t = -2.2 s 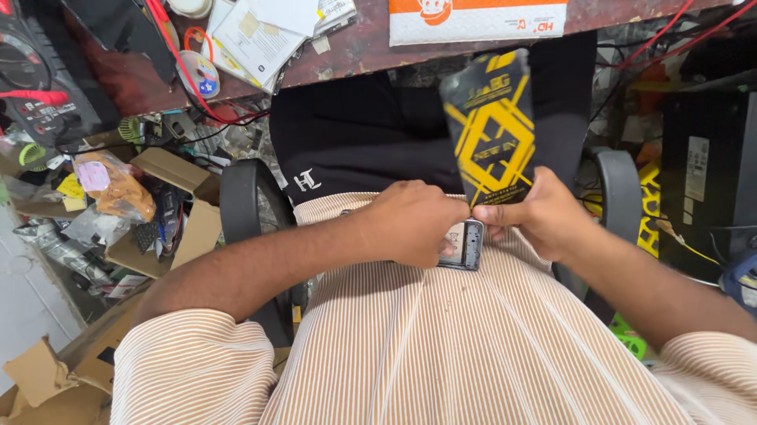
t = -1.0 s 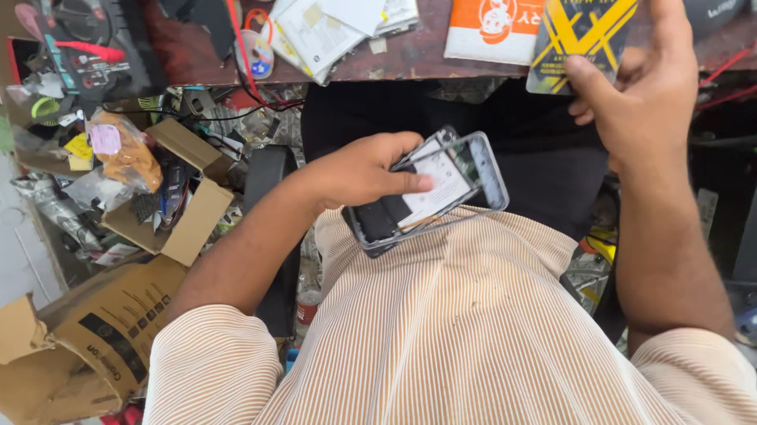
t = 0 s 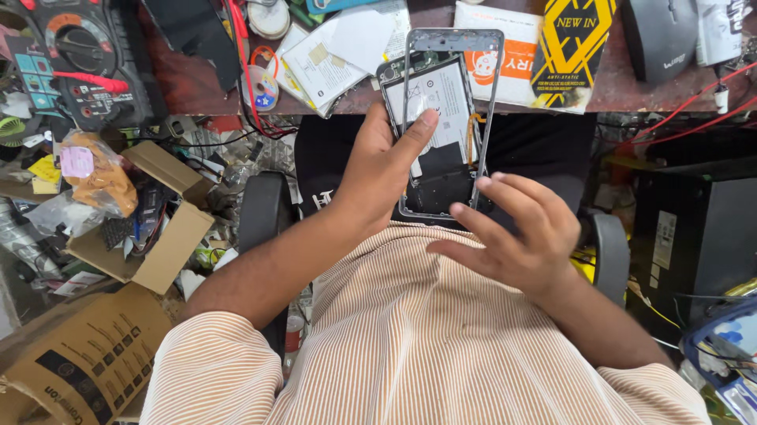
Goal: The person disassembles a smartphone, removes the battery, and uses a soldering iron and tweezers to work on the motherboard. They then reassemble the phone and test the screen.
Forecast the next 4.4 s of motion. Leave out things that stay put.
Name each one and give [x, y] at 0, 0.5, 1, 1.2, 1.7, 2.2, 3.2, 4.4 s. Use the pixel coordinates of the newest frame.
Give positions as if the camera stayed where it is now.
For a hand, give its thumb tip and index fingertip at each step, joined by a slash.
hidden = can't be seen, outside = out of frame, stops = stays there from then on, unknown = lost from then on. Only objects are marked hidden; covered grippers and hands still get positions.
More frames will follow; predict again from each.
opened smartphone body with battery: [431, 132] [458, 93] [448, 100] [432, 106] [432, 85] [430, 80] [423, 80] [408, 93]
silver phone frame: [450, 124] [472, 83] [481, 89] [451, 94] [431, 80] [429, 72] [419, 73] [426, 84]
black motherboard cover: [440, 187] [468, 152] [461, 160] [442, 160] [438, 155] [434, 144] [428, 142] [431, 148]
left hand: [429, 115]/[428, 101] [401, 57]/[454, 44] [384, 69]/[474, 66] [384, 73]/[436, 57] [415, 101]/[445, 62] [416, 97]/[435, 54] [413, 97]/[423, 51] [427, 102]/[412, 61]
right hand: [436, 236]/[466, 204] [452, 201]/[475, 163] [489, 187]/[498, 167] [482, 186]/[484, 166] [457, 204]/[464, 179] [473, 188]/[471, 158] [460, 182]/[464, 157] [465, 206]/[512, 177]

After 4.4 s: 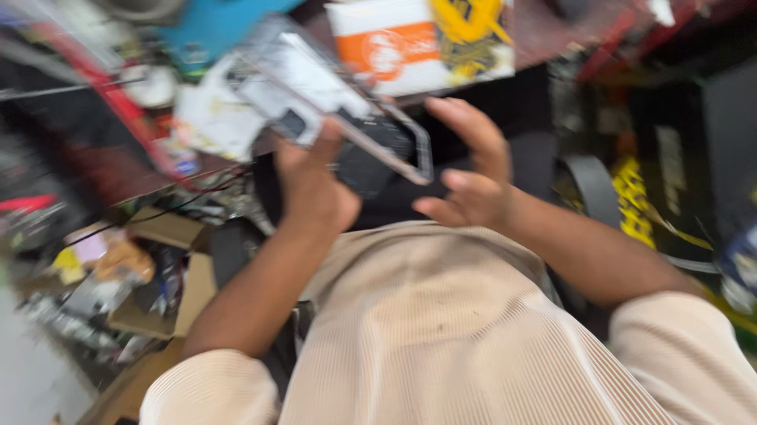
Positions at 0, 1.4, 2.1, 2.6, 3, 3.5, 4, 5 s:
opened smartphone body with battery: [322, 116] [319, 115] [317, 129] [312, 129] [313, 118] [333, 122] stops
silver phone frame: [337, 100] [348, 96] [355, 110] [341, 110] [341, 112] [365, 119] [366, 118] [356, 114]
black motherboard cover: [373, 156] hidden [419, 277] [413, 34] stops
left hand: [336, 123]/[321, 78] [365, 130]/[341, 82] [342, 122]/[335, 84] [327, 123]/[326, 78] [342, 151]/[325, 78] [364, 150]/[350, 85] [360, 135]/[361, 90] [345, 124]/[347, 78]
right hand: [419, 208]/[446, 173] [377, 164]/[380, 151] [423, 270]/[435, 258] [455, 12]/outside [398, 136]/[393, 134] [397, 138]/[396, 141] [398, 149]/[397, 141] [402, 148]/[395, 136]

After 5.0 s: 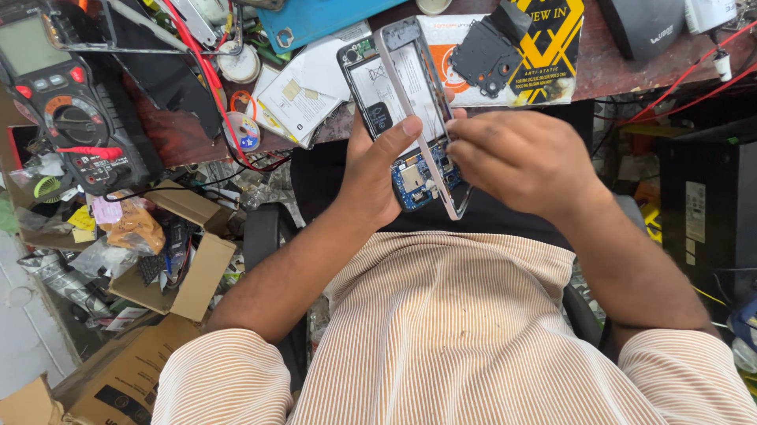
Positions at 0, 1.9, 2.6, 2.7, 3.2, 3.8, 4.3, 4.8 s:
opened smartphone body with battery: [397, 120] [368, 111] [392, 108] [388, 111] [383, 101] [446, 80] [496, 148] [382, 73]
silver phone frame: [423, 118] outside stops
black motherboard cover: [490, 52] [490, 52] outside outside hidden hidden hidden hidden
yellow and black screen protector card: [549, 40] [549, 40] [549, 40] [549, 40] [549, 40] [549, 40] [549, 40] outside
orange and white battery packet: [447, 64] [447, 64] [447, 64] [447, 64] [447, 64] [447, 64] [447, 64] [469, 55]
left hand: [417, 124]/[420, 83] [327, 92]/[377, 61] [304, 111]/[406, 61] [298, 114]/[403, 64] [310, 93]/[377, 62] [305, 107]/[395, 66] [481, 189]/[486, 151] [348, 92]/[375, 76]
right hand: [462, 157]/[460, 144] outside outside outside [460, 37]/[464, 4] [503, 152]/[500, 129] [573, 97]/[553, 91] [470, 116]/[494, 48]

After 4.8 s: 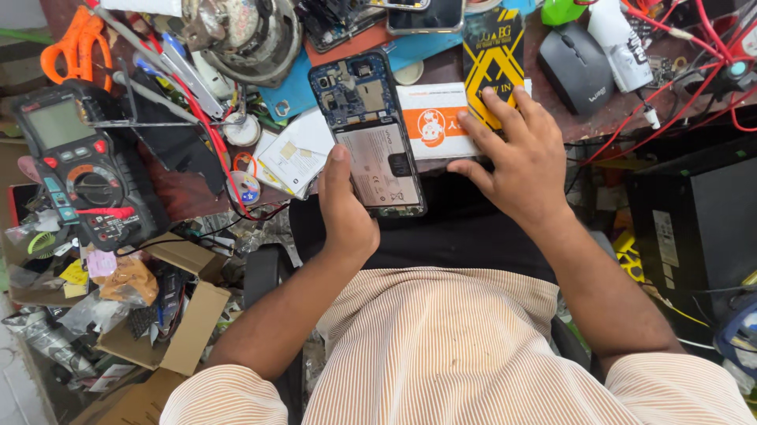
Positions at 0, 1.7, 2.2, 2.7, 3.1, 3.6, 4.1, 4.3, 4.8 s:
opened smartphone body with battery: [368, 133] [400, 156] [456, 167] [449, 134] [452, 132] [452, 132] [455, 129] [459, 127] [462, 128]
left hand: [339, 152]/[362, 136] [407, 174]/[392, 156] [451, 222]/[436, 136] [439, 175]/[457, 112] [419, 144]/[418, 107] [362, 149]/[361, 134] [398, 152]/[400, 137] [401, 180]/[389, 153] [400, 176]/[391, 162]
right hand: [448, 167]/[462, 111] [454, 71]/[483, 30] [492, 170]/[501, 126] [496, 165]/[517, 120] [520, 156]/[545, 122] [493, 152]/[499, 153] [457, 184]/[466, 167] [447, 187]/[455, 162] [451, 187]/[456, 161]

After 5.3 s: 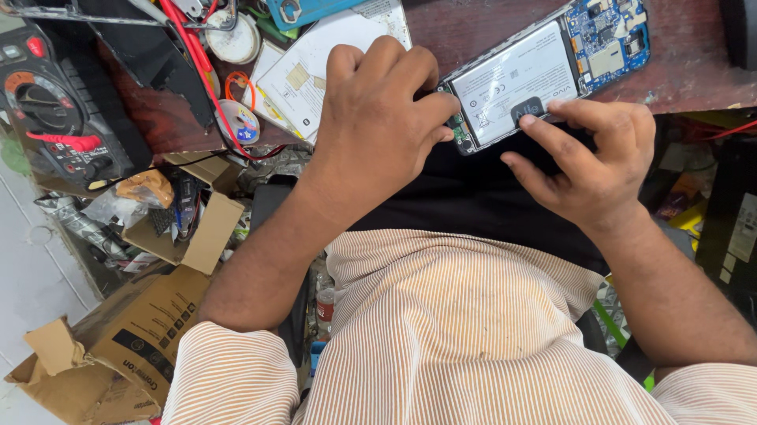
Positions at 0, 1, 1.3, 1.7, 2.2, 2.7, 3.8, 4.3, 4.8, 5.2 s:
opened smartphone body with battery: [544, 73] [541, 70] [539, 74] [540, 74] [540, 75] [532, 77] [521, 67] stops
left hand: [451, 135]/[448, 115] [461, 140]/[449, 113] [461, 126]/[449, 111] [460, 123]/[450, 110] [461, 121]/[450, 108] [457, 122]/[450, 110] [509, 131]/[504, 48] [503, 124]/[502, 55] [505, 119]/[501, 51] [511, 127]/[505, 63]
right hand: [508, 156]/[527, 120] [505, 155]/[524, 122] [507, 157]/[523, 123] [506, 156]/[524, 122] [504, 156]/[522, 122] [507, 156]/[520, 123] [636, 98]/[648, 89] [625, 94]/[628, 73] [604, 88]/[623, 67] [617, 97]/[674, 43]

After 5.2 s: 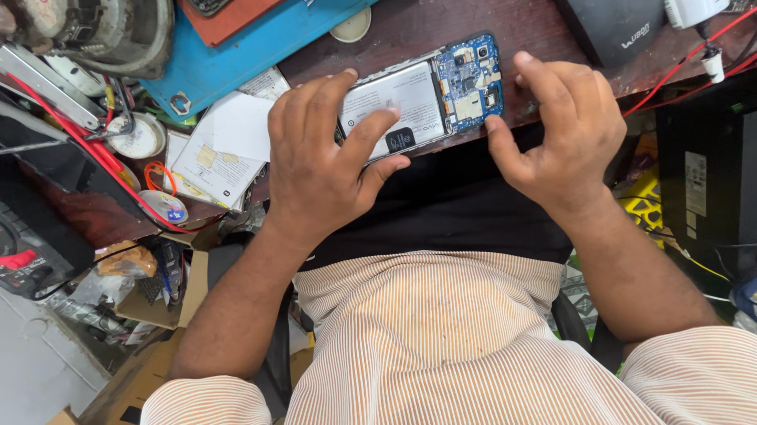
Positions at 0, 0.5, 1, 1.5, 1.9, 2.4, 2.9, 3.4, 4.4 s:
left hand: [411, 163]/[388, 109] [408, 167]/[378, 126] [408, 167]/[383, 140] [408, 169]/[382, 140] [409, 168]/[378, 130] [408, 168]/[375, 128] [408, 171]/[374, 126] [407, 171]/[375, 125] [408, 173]/[376, 133]
right hand: [501, 114]/[524, 67] [486, 119]/[530, 67] [485, 118]/[518, 71] [485, 118]/[517, 72] [484, 116]/[525, 65] [484, 117]/[531, 67] [484, 120]/[502, 82] [474, 124]/[514, 97] [468, 135]/[457, 128]

